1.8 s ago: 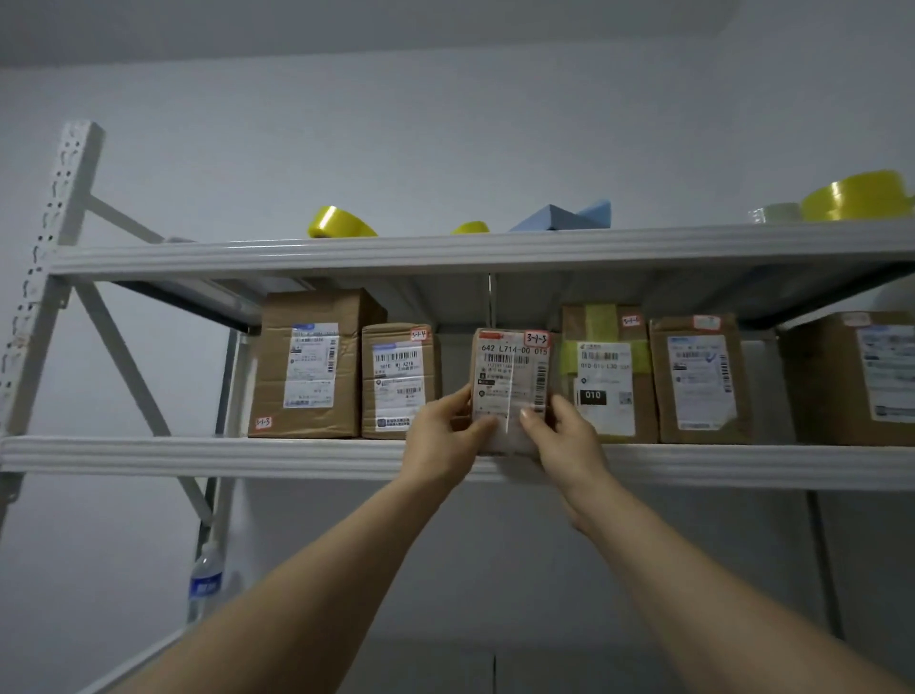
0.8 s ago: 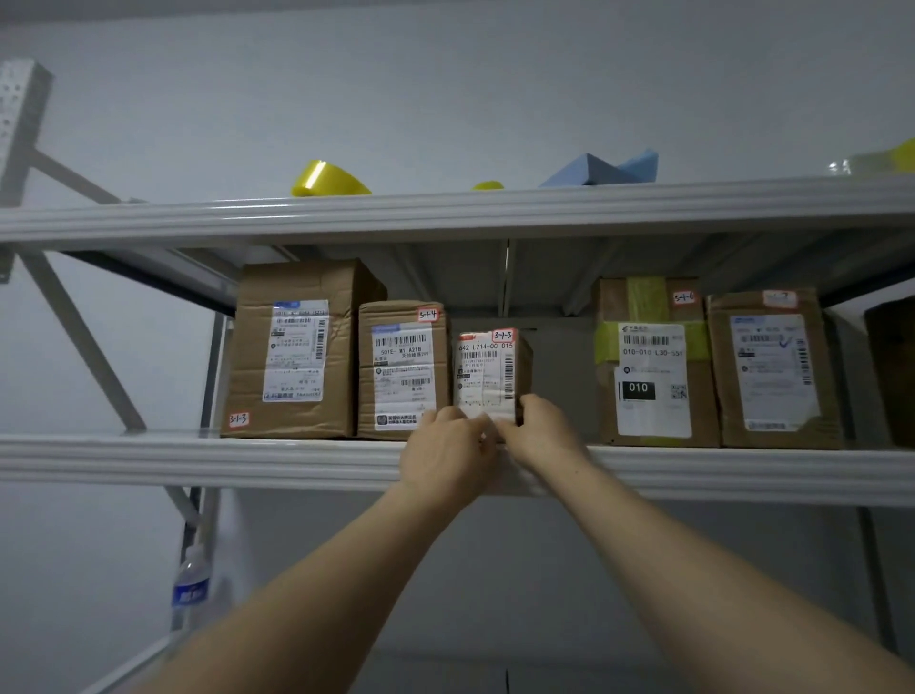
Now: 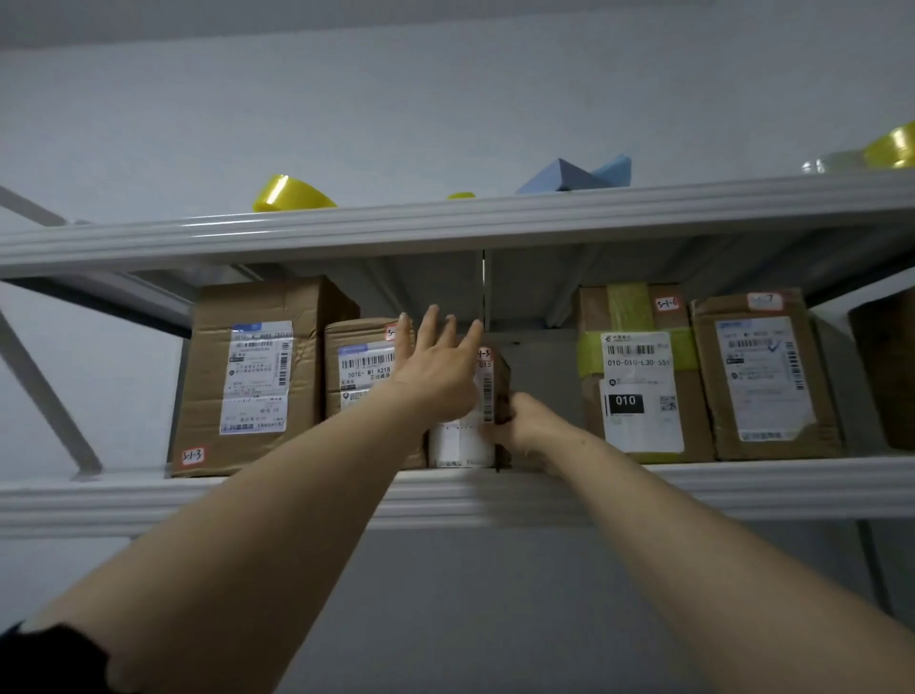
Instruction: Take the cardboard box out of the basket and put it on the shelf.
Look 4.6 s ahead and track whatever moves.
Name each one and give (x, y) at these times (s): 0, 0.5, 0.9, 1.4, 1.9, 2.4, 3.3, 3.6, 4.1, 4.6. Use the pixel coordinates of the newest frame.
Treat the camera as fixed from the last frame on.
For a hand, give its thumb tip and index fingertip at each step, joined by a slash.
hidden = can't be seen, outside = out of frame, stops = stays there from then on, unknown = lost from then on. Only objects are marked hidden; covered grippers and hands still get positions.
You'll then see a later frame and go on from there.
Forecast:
small box with white label and red header: (469, 409) (465, 410) (467, 420) (457, 394) stops
tall box with crossed yellow tape and 010 label: (642, 373) (642, 373) (642, 373) (643, 374) (605, 370) (559, 373) (550, 375) stops
brown box with blue check mark and sticker 7: (765, 375) (765, 375) (765, 375) (765, 375) (765, 375) (765, 375) (759, 377) (739, 370) (685, 367) (667, 370)
left hand: (457, 374)/(476, 308) (472, 358)/(492, 325) (512, 328)/(515, 287) (637, 409)/(603, 395) (589, 407)/(583, 401) (517, 366)/(520, 327) (731, 388)/(701, 382) (731, 399)/(703, 394) (711, 431)/(646, 360) (686, 434)/(638, 365)
right hand: (478, 426)/(482, 413) (490, 411)/(481, 400) (579, 381)/(560, 342) (727, 403)/(707, 365) (643, 399)/(664, 390) (581, 426)/(596, 407) (811, 371)/(812, 374) (753, 382)/(759, 385) (693, 389)/(711, 393) (679, 389)/(692, 395)

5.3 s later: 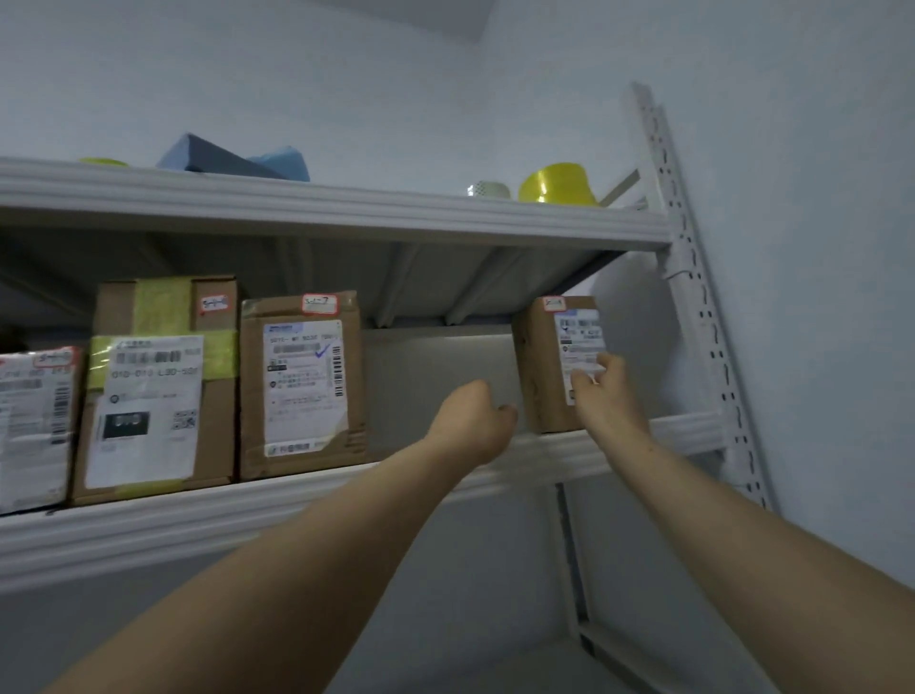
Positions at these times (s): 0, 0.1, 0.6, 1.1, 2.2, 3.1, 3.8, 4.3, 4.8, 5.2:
narrow brown box with sticker 9: (562, 362) (564, 363) (551, 361) (506, 364) hidden hidden hidden hidden hidden hidden
left hand: (511, 401)/(485, 395) (534, 398)/(506, 396) (560, 400)/(555, 414) (510, 416)/(500, 421) unknown
right hand: (576, 369)/(591, 358) (605, 370)/(619, 359) (572, 390)/(570, 393) (535, 400)/(537, 398) unknown

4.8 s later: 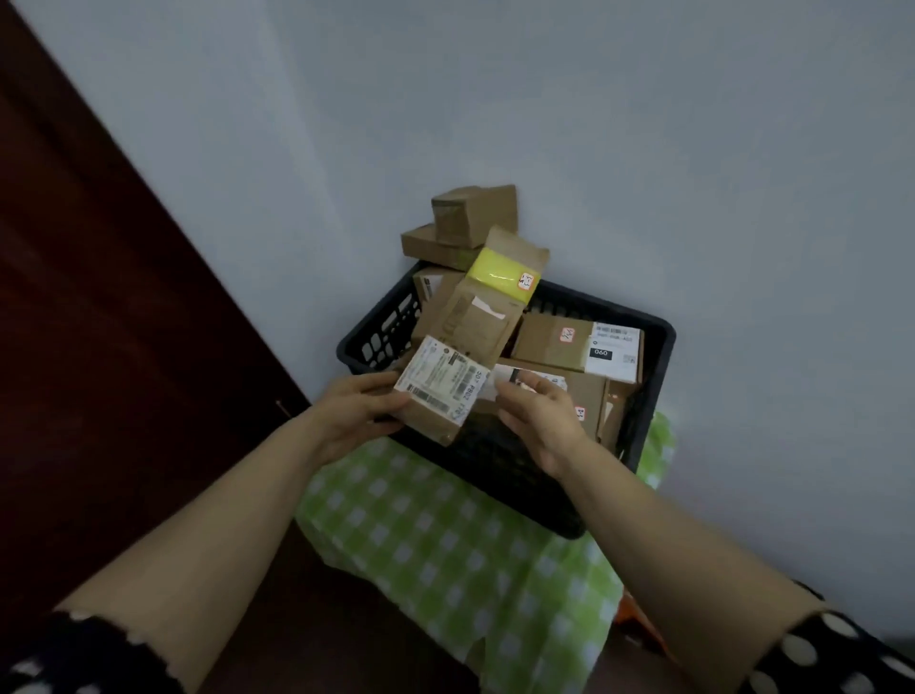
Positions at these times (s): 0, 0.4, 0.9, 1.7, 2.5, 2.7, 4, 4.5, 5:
long box with yellow tape band: (470, 335) (332, 354) (174, 400) (139, 364) (35, 486) outside hidden hidden hidden
left hand: (409, 400)/(407, 382) (223, 482)/(232, 428) outside outside outside outside unknown
right hand: (492, 385)/(506, 378) (316, 397)/(327, 366) (158, 436)/(138, 364) (178, 274)/(261, 253) outside/(33, 391) outside unknown

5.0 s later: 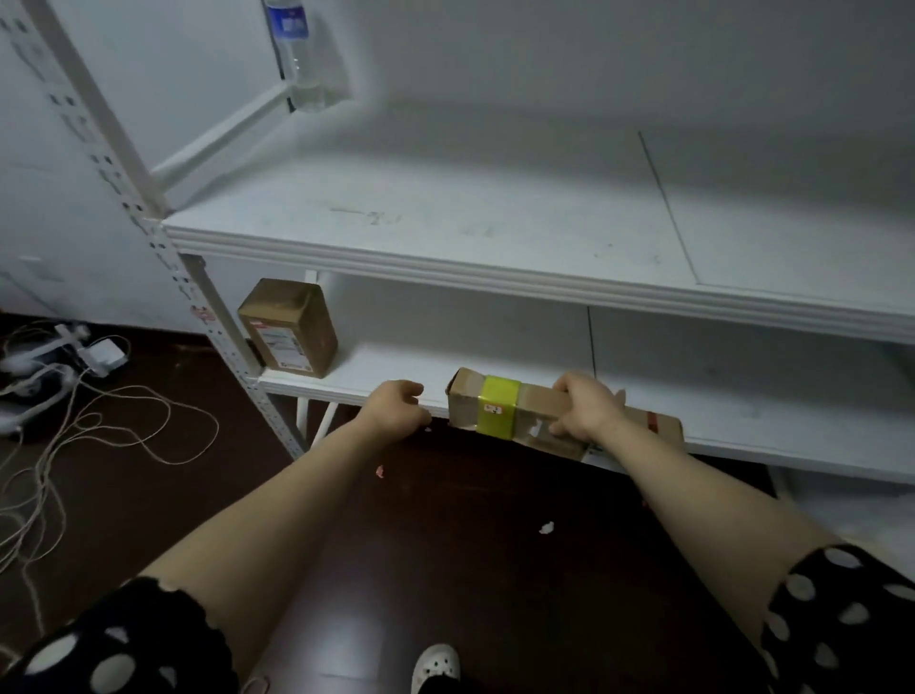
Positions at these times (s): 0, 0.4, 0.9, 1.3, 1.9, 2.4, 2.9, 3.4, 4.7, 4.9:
long box with yellow tape band: (558, 422) (629, 410) (711, 418) (707, 413) (706, 409) (703, 410) (703, 410) hidden hidden hidden
left hand: (428, 419)/(417, 388) (555, 409)/(548, 352) (655, 405)/(642, 378) (651, 406)/(638, 379) (650, 404)/(633, 367) (728, 439)/(722, 399) outside unknown
right hand: (551, 425)/(554, 398) (629, 412)/(629, 385) (718, 420)/(714, 391) (716, 413)/(713, 383) (714, 412)/(716, 373) (773, 457)/(801, 417) outside unknown

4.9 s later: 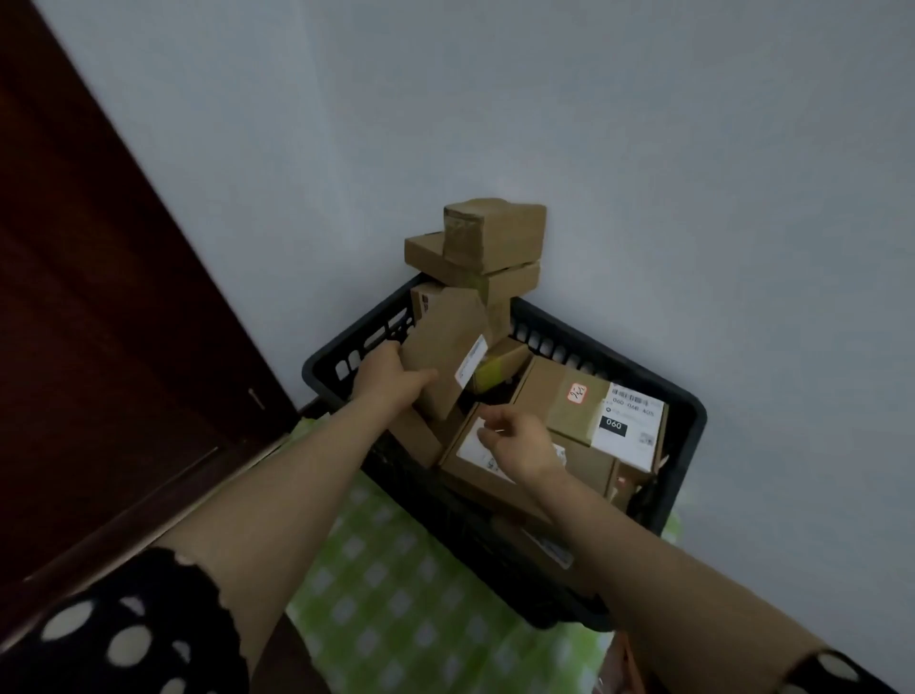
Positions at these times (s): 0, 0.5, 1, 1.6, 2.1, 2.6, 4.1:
small flat box with sticker 10: (446, 351) (335, 370) (43, 561) outside outside hidden hidden
left hand: (436, 368)/(401, 345) (308, 430)/(313, 414) outside/(51, 534) outside outside unknown
right hand: (481, 426)/(479, 411) (363, 421)/(377, 392) (253, 487)/(186, 425) outside/(25, 497) outside outside unknown

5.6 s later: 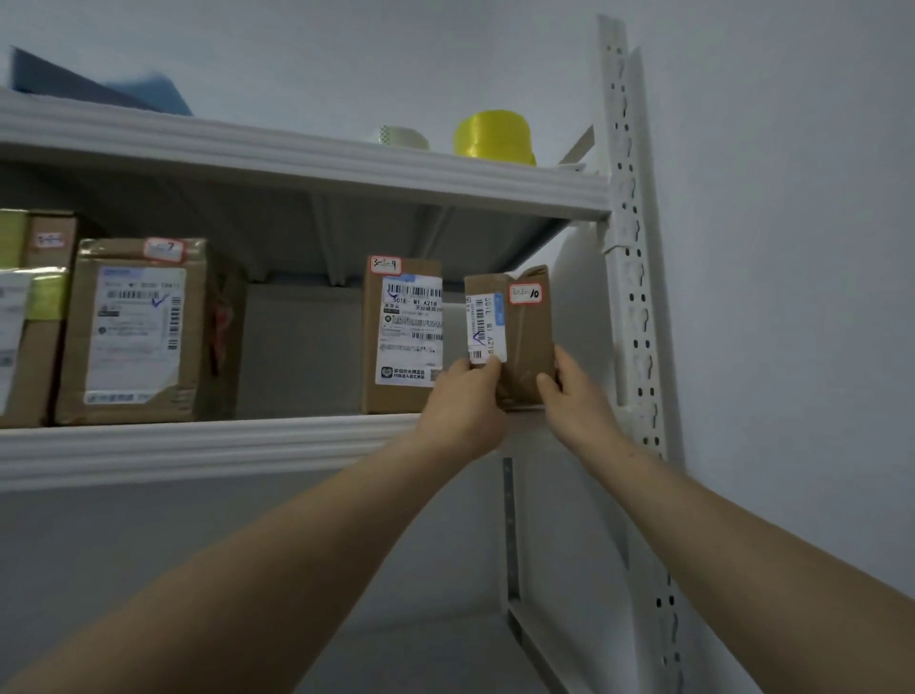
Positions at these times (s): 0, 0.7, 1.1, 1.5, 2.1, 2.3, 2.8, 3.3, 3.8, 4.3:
small flat box with sticker 10: (510, 338) (503, 342) (496, 343) (483, 344) (484, 345) (484, 345) hidden hidden hidden hidden
left hand: (484, 404)/(498, 372) (491, 394)/(473, 355) (439, 384)/(337, 338) (420, 391)/(346, 351) (485, 425)/(454, 338) (578, 553)/(569, 467) unknown
right hand: (538, 370)/(532, 339) (515, 381)/(518, 370) (482, 370)/(512, 373) (472, 375)/(503, 374) (525, 401)/(586, 366) (616, 519)/(686, 478) unknown

